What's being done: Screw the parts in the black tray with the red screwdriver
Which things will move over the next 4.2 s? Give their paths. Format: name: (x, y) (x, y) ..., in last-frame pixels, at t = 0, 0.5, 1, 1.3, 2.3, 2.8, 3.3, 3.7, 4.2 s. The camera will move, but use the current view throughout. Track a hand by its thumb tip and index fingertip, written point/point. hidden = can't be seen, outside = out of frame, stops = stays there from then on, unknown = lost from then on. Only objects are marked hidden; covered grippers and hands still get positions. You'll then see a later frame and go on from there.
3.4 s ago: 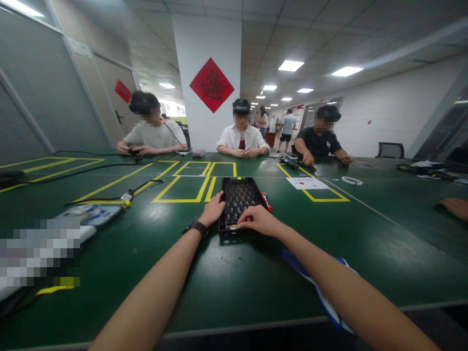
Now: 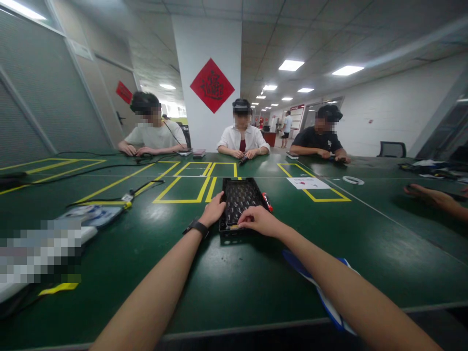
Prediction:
right hand: (239, 226)/(239, 225) (239, 227)/(239, 225) (239, 226)/(239, 225) (239, 226)/(239, 225) (239, 226)/(239, 225) (239, 227)/(239, 226) (231, 208)/(231, 206) (229, 204)/(229, 206) (230, 225)/(228, 224)

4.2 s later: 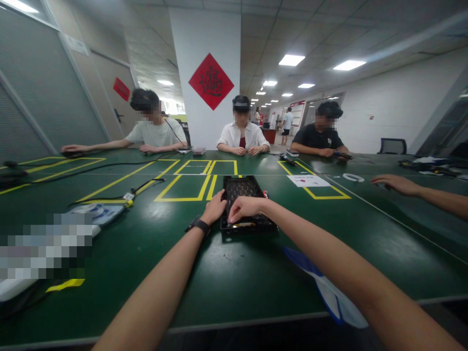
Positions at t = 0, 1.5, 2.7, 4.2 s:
red screwdriver: (266, 195) (279, 177) (259, 186) (261, 186)
left hand: (224, 201)/(225, 190) (224, 206)/(229, 197) (243, 210)/(243, 209) (244, 214)/(241, 212)
right hand: (232, 223)/(230, 222) (272, 171)/(268, 180) (255, 190)/(248, 189) (255, 190)/(249, 188)

